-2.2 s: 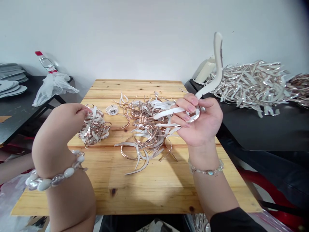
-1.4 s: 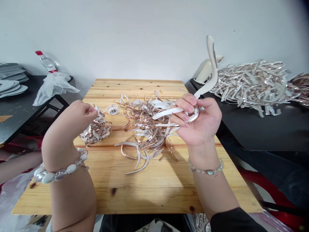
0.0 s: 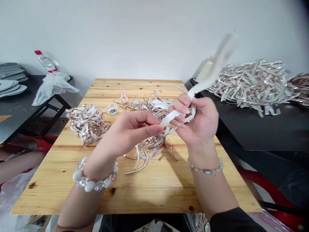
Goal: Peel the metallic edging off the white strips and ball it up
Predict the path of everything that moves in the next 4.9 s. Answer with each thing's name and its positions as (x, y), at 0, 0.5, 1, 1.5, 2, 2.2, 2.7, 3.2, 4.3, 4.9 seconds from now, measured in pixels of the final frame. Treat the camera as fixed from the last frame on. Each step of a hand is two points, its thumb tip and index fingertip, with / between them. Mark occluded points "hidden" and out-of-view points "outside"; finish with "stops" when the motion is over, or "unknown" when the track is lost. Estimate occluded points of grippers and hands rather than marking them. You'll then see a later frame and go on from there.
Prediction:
bunch of white strips with metallic edging: (190, 103) (183, 108) (189, 117) (180, 120) (180, 128) (178, 128) (180, 129) (182, 127) (191, 117) (197, 114)
left hand: (164, 126)/(159, 133) (155, 116)/(149, 123) (148, 114)/(146, 121) (152, 115)/(150, 124) (159, 113)/(159, 115) (156, 112)/(158, 116) (155, 113)/(155, 115) (152, 116)/(155, 121) (162, 130)/(164, 134) (167, 141)/(172, 145)
right hand: (191, 97)/(192, 107) (161, 108)/(163, 122) (172, 103)/(165, 103) (154, 118)/(151, 113) (157, 117)/(152, 110) (158, 118)/(151, 114) (156, 120)/(152, 112) (157, 118)/(153, 112) (174, 105)/(175, 112) (179, 101)/(181, 108)

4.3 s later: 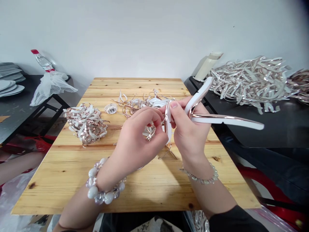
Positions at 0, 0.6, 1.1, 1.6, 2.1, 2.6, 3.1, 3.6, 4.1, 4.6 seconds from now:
bunch of white strips with metallic edging: (190, 115) (195, 112) (201, 110) (192, 113) (187, 115) (184, 114) (176, 118) (201, 101) (192, 104) (172, 114)
ball of peeled metallic edging: (86, 124) (86, 124) (86, 124) (98, 124) (85, 123) stops
wavy white strip with metallic edging: hidden hidden hidden hidden hidden hidden hidden hidden (144, 104) (156, 134)
left hand: (160, 129)/(163, 133) (166, 140)/(171, 144) (103, 105)/(99, 98) (97, 121)/(94, 115) (157, 127)/(159, 116) (153, 123)/(159, 117) (157, 122)/(159, 126) (151, 131)/(145, 137) (134, 111)/(138, 117) (149, 120)/(150, 119)
right hand: (172, 103)/(173, 110) (178, 99)/(180, 106) (184, 95)/(187, 102) (173, 99)/(179, 104) (172, 101)/(175, 105) (169, 104)/(170, 116) (160, 113)/(164, 121) (185, 91)/(182, 97) (172, 96)/(170, 105) (150, 115)/(156, 124)

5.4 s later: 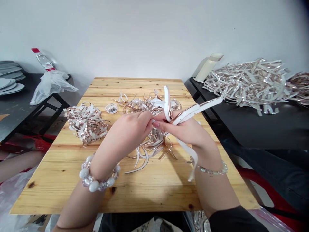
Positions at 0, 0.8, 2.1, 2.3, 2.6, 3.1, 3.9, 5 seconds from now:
bunch of white strips with metallic edging: (174, 119) (181, 122) (187, 130) (188, 131) (185, 128) (184, 116) (194, 113) (187, 114)
wavy white strip with metallic edging: (180, 142) (194, 150) (209, 165) (211, 169) (198, 156) (167, 136) (157, 119) (155, 105)
left hand: (149, 121)/(148, 124) (152, 126)/(150, 132) (159, 123)/(156, 131) (154, 123)/(155, 127) (156, 128)/(154, 130) (162, 114)/(163, 113) (160, 116)/(160, 118) (163, 116)/(166, 104)
right hand: (153, 123)/(147, 125) (157, 126)/(151, 129) (163, 127)/(163, 137) (164, 128)/(164, 137) (162, 130)/(162, 135) (159, 115)/(160, 120) (168, 114)/(164, 116) (163, 106)/(163, 107)

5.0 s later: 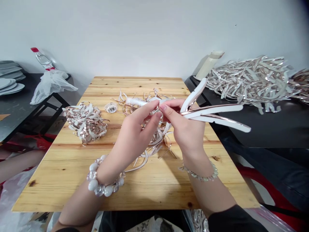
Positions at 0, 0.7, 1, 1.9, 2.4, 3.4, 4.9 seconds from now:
bunch of white strips with metallic edging: (184, 113) (183, 122) (190, 122) (186, 131) (189, 129) (178, 114) (193, 120)
wavy white strip with metallic edging: (152, 104) (153, 109) (155, 112) (169, 119) (170, 118) (145, 105) (162, 112)
left hand: (160, 114)/(163, 102) (146, 106)/(150, 111) (141, 101)/(145, 105) (150, 104)/(162, 110) (170, 115)/(176, 115) (147, 104)/(161, 91) (163, 112)/(170, 101)
right hand: (160, 104)/(160, 106) (156, 111)/(158, 116) (163, 116)/(164, 119) (215, 114)/(211, 121) (230, 106)/(217, 114) (151, 109)/(151, 113) (203, 107)/(196, 124)

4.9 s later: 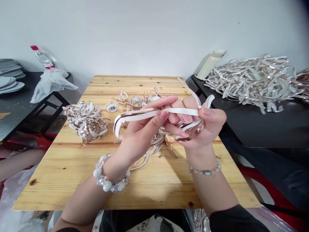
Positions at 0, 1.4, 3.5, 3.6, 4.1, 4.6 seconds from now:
bunch of white strips with metallic edging: (198, 119) (205, 103) (159, 114) (159, 114) (179, 108) (193, 104)
wavy white strip with metallic edging: (165, 111) (198, 86) hidden hidden hidden hidden
wavy white strip with metallic edging: hidden hidden (141, 122) (141, 122) (150, 111) (163, 105)
left hand: (166, 111)/(173, 100) (144, 108)/(166, 114) (71, 94)/(72, 95) (70, 89)/(70, 91) (140, 113)/(148, 99) (147, 105)/(150, 114)
right hand: (209, 107)/(201, 124) (210, 86)/(212, 97) (148, 123)/(146, 124) (148, 125)/(146, 125) (156, 114)/(159, 111) (169, 101)/(167, 103)

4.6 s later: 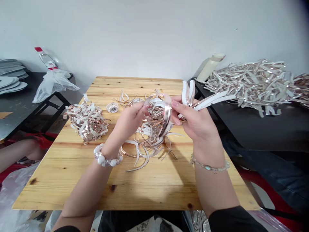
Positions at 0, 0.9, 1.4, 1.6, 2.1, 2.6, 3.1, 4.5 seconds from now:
bunch of white strips with metallic edging: (193, 106) (179, 111) (187, 114) (184, 114) (185, 108) (180, 120) (184, 120) (190, 110)
wavy white strip with metallic edging: (163, 106) (160, 100) (172, 113) (167, 110) (154, 98) (160, 115) (171, 123) (169, 117)
left hand: (148, 106)/(151, 115) (158, 120)/(157, 131) (163, 125)/(163, 135) (161, 123)/(161, 135) (155, 115)/(159, 126) (156, 125)/(147, 135) (166, 140)/(159, 151) (183, 169)/(172, 177)
right hand: (169, 102)/(168, 104) (155, 106)/(159, 117) (162, 105)/(164, 114) (159, 106)/(161, 120) (168, 97)/(169, 111) (159, 116)/(168, 122) (176, 102)/(186, 105) (166, 102)/(166, 110)

